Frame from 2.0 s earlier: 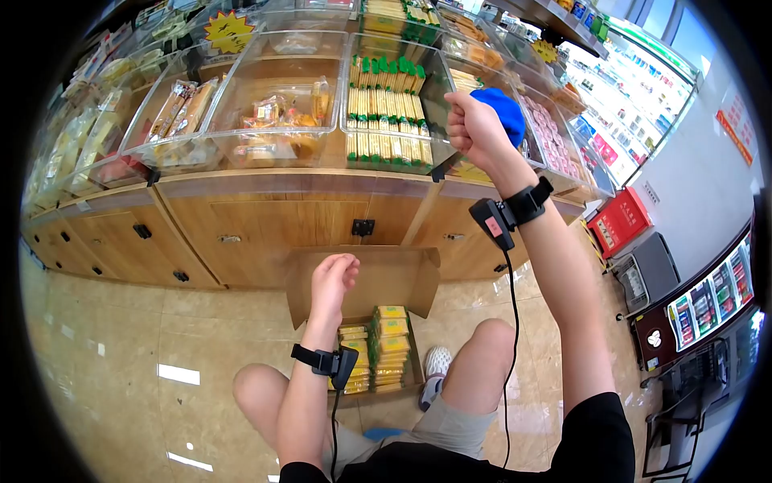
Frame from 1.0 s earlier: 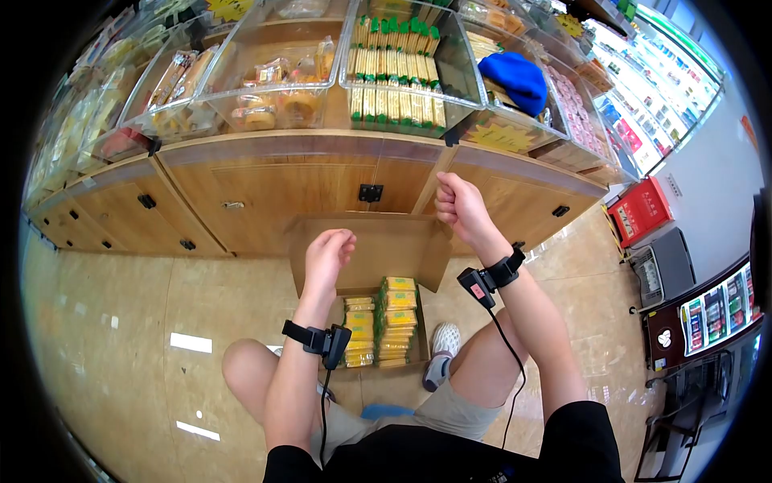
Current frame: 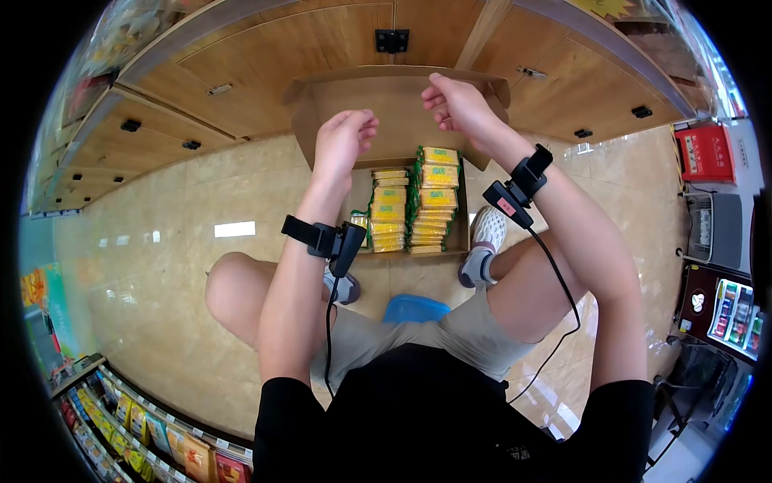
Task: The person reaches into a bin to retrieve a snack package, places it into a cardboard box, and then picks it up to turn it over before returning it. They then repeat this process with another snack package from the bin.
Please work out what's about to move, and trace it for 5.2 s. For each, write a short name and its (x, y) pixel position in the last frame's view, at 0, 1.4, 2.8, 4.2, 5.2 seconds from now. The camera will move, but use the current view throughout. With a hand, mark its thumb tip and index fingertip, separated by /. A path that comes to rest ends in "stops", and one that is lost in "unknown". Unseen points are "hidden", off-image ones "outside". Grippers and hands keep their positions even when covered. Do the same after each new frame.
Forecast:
yellow cracker packet with green ends: (359, 221) (359, 221) (363, 230) (394, 153) (430, 84)
left hand: (365, 113)/(372, 116) (354, 200)/(357, 205) (360, 218)/(355, 218) (345, 118)/(349, 115) (404, 105)/(405, 99)
right hand: (435, 77)/(427, 99) (434, 85)/(430, 106) (443, 86)/(438, 106) (399, 90)/(399, 103) (460, 77)/(452, 85)

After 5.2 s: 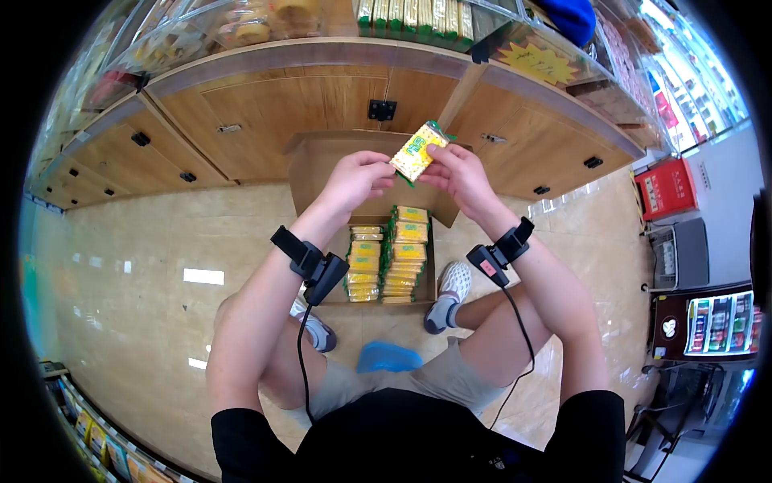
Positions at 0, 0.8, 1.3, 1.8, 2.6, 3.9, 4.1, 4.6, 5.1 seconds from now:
yellow cracker packet with green ends: (419, 152) (388, 158) (385, 171) (385, 121) outside outside outside (370, 4) (370, 3)
left hand: (392, 166)/(391, 162) (365, 140)/(368, 133) (372, 137)/(378, 130) (304, 93)/(319, 94) unknown
right hand: (434, 146)/(428, 152) (427, 142)/(411, 150) (403, 159)/(392, 159) (407, 113)/(394, 110) outside outside outside outside outside

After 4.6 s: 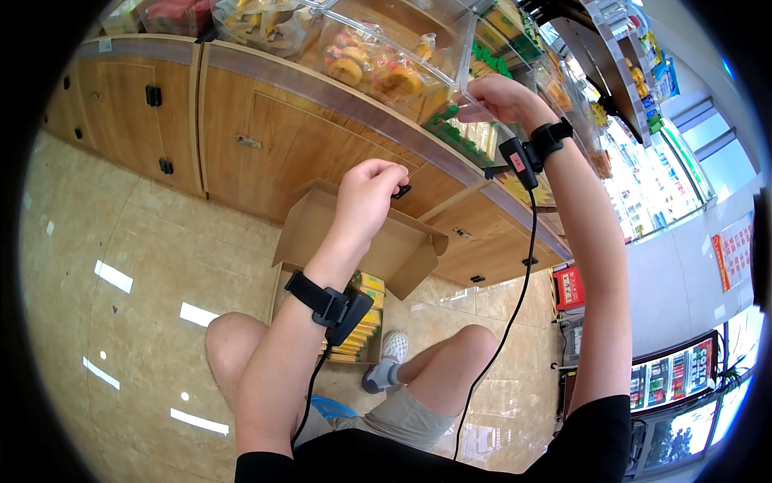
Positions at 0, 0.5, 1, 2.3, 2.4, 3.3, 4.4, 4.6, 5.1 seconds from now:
right hand: (461, 94)/(456, 99) (465, 94)/(461, 99) (474, 88)/(475, 99) (504, 175)/(505, 192) (495, 182)/(495, 199) (461, 212)/(459, 229) (425, 227)/(422, 237) (425, 231)/(419, 239) (436, 235)/(429, 243)

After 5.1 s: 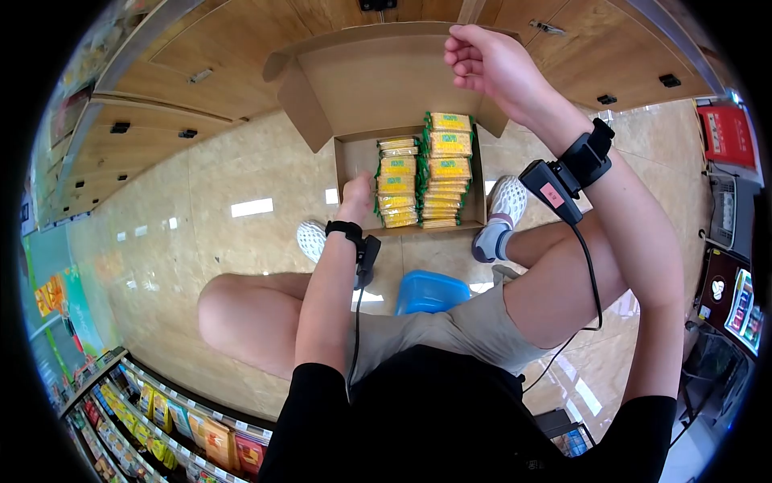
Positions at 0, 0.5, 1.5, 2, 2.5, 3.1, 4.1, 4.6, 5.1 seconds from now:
yellow cracker packet with green ends: (398, 167) (399, 166) (386, 163) (384, 133) (380, 122) (380, 103) (385, 62) (406, 26) hidden
left hand: (369, 172)/(369, 179) (387, 168)/(385, 172) (366, 160)/(366, 156) (358, 123)/(360, 111) (338, 101)/(344, 88) (311, 85)/(332, 84) (332, 77)/(347, 76) (303, 64)/(324, 63) (277, 62)/(298, 63)

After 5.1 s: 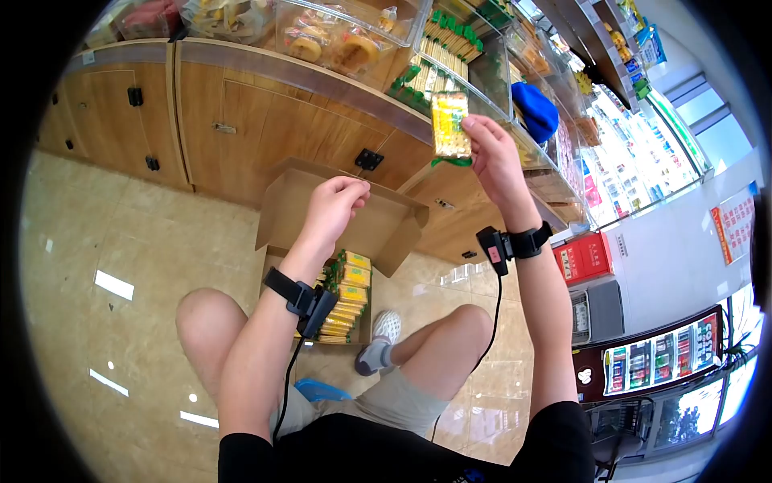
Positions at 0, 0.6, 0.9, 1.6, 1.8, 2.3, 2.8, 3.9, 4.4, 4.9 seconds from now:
yellow cracker packet with green ends: (451, 126) (473, 53) (464, 47) (441, 51) (435, 56) (419, 65) stops
right hand: (470, 122)/(462, 121) (493, 53)/(477, 55) (479, 41)/(471, 48) (445, 41)/(452, 51) (437, 45)/(446, 56) (421, 47)/(432, 57) (431, 58)/(426, 62) (447, 57)/(445, 60) (486, 54)/(486, 62) (473, 112)/(473, 122)

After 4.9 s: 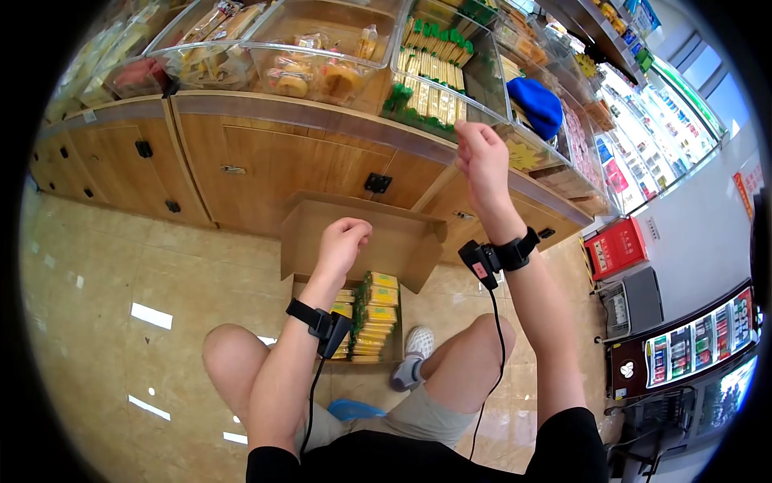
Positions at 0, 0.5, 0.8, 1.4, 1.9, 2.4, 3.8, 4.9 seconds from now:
yellow cracker packet with green ends: hidden (341, 309) (341, 309) (341, 309) (341, 309) (341, 309) (338, 310) (350, 272)
left hand: (366, 226)/(370, 228) (361, 228)/(365, 231) (360, 232)/(362, 233) (353, 238)/(354, 240) (333, 243)/(333, 248) (317, 270)/(317, 276) (322, 308)/(318, 311) (332, 265)/(327, 267)
right hand: (461, 123)/(464, 133) (442, 177)/(444, 186) (444, 188)/(446, 196) (432, 204)/(435, 213) (413, 211)/(415, 220) (407, 215)/(410, 223) unknown

